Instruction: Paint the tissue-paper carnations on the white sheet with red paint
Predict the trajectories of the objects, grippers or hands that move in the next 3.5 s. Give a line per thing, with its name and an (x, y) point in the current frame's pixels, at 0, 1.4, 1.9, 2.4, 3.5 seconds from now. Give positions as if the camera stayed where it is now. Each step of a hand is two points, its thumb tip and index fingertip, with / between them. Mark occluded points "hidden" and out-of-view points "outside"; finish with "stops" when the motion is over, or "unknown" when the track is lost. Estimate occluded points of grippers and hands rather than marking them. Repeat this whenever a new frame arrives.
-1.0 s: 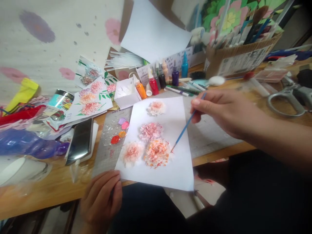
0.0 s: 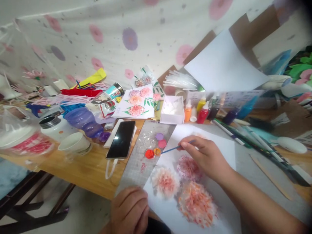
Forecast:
thin blue paintbrush: (178, 147) (262, 198) (261, 197) (260, 204) (272, 207)
left hand: (142, 203)/(150, 204) (145, 195)/(147, 200) stops
right hand: (180, 143)/(179, 149) (278, 179)/(275, 189) (275, 181)/(270, 190) (275, 188)/(265, 197) (286, 188)/(276, 200)

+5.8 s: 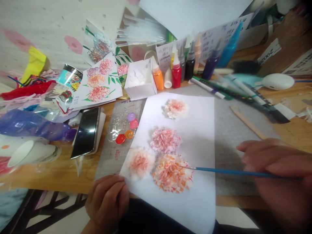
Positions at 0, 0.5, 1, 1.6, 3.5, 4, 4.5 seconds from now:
thin blue paintbrush: hidden hidden (184, 145) (137, 135) hidden hidden (273, 205)
left hand: (124, 181)/(124, 185) (122, 180)/(123, 184) (122, 185)/(125, 186) (121, 189)/(126, 187) (123, 180)/(123, 184) unknown

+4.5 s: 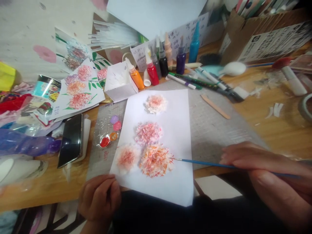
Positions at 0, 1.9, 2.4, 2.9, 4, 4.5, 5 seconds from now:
thin blue paintbrush: (229, 166) (230, 176) (205, 156) (182, 137) (124, 119) (209, 133) (198, 136)
left hand: (115, 178)/(114, 182) (114, 178)/(115, 182) (114, 178)/(115, 182) (114, 181)/(116, 183) (114, 185)/(117, 183) (116, 179)/(117, 181) (117, 178)/(116, 181)
right hand: (248, 174)/(234, 164) (254, 183)/(240, 175) unknown

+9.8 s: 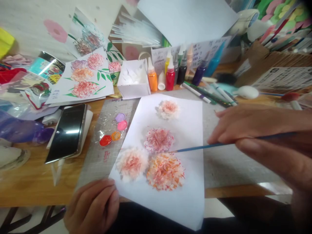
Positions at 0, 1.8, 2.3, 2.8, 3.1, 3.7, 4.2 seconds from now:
thin blue paintbrush: hidden (286, 226) outside (235, 195) (197, 158) (124, 129) (125, 127)
left hand: (112, 185)/(114, 189) (113, 182)/(113, 188) (113, 183)/(113, 187) (113, 183)/(115, 189) (112, 189)/(116, 192) (111, 197)/(116, 193) (111, 198)/(116, 193)

